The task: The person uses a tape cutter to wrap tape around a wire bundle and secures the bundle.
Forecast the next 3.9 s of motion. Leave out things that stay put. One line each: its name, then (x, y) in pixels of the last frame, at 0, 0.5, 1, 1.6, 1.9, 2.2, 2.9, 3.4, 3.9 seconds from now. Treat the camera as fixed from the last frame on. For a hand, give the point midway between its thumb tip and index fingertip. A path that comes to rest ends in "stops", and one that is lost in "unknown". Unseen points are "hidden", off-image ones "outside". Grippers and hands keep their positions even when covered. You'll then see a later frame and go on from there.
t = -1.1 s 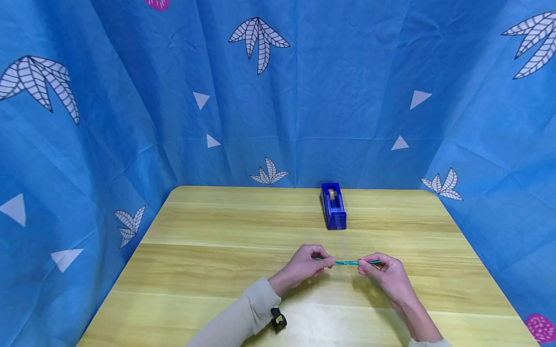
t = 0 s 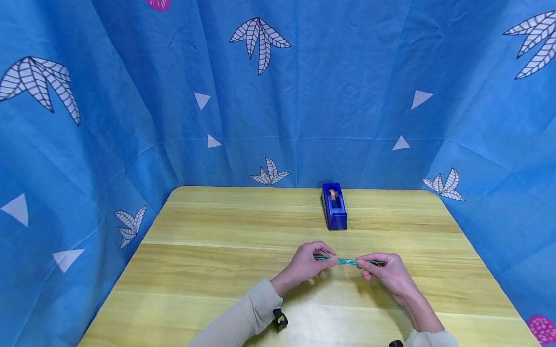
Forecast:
right hand: (358, 261) (359, 259) (361, 248) (355, 260) (357, 257) (357, 259) (358, 250) (357, 253) (356, 257)

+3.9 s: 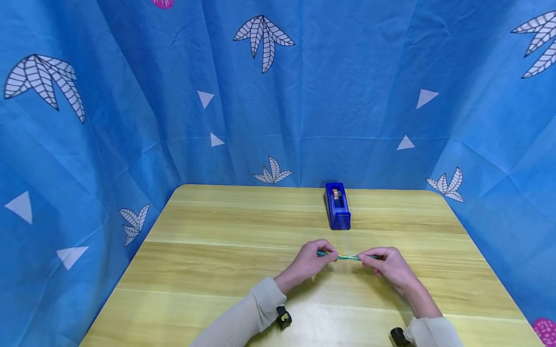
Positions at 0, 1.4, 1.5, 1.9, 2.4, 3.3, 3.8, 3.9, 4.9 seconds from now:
right hand: (359, 257) (359, 249) (359, 249) (359, 252) (359, 252) (361, 240) (359, 251) stops

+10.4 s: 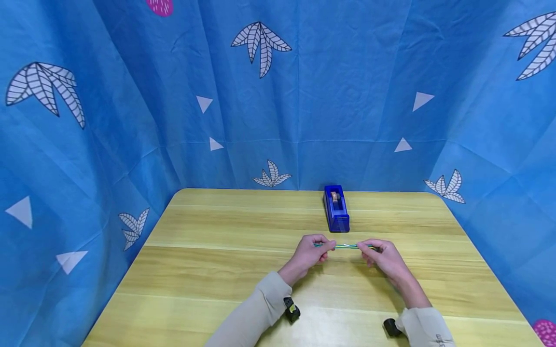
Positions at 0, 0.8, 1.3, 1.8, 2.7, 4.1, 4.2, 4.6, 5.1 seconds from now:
left hand: (337, 245) (336, 244) (330, 235) (334, 240) (334, 239) (332, 237) stops

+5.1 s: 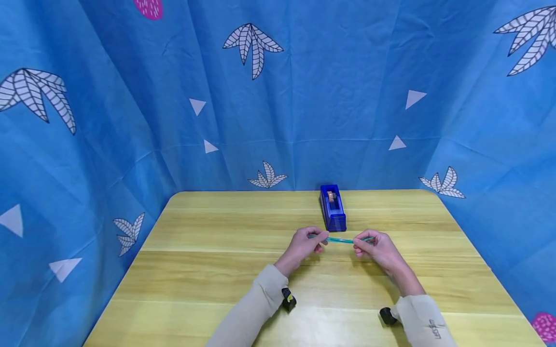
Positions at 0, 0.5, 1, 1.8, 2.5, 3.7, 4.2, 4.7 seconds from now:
right hand: (353, 241) (353, 239) (352, 234) (352, 235) (351, 231) stops

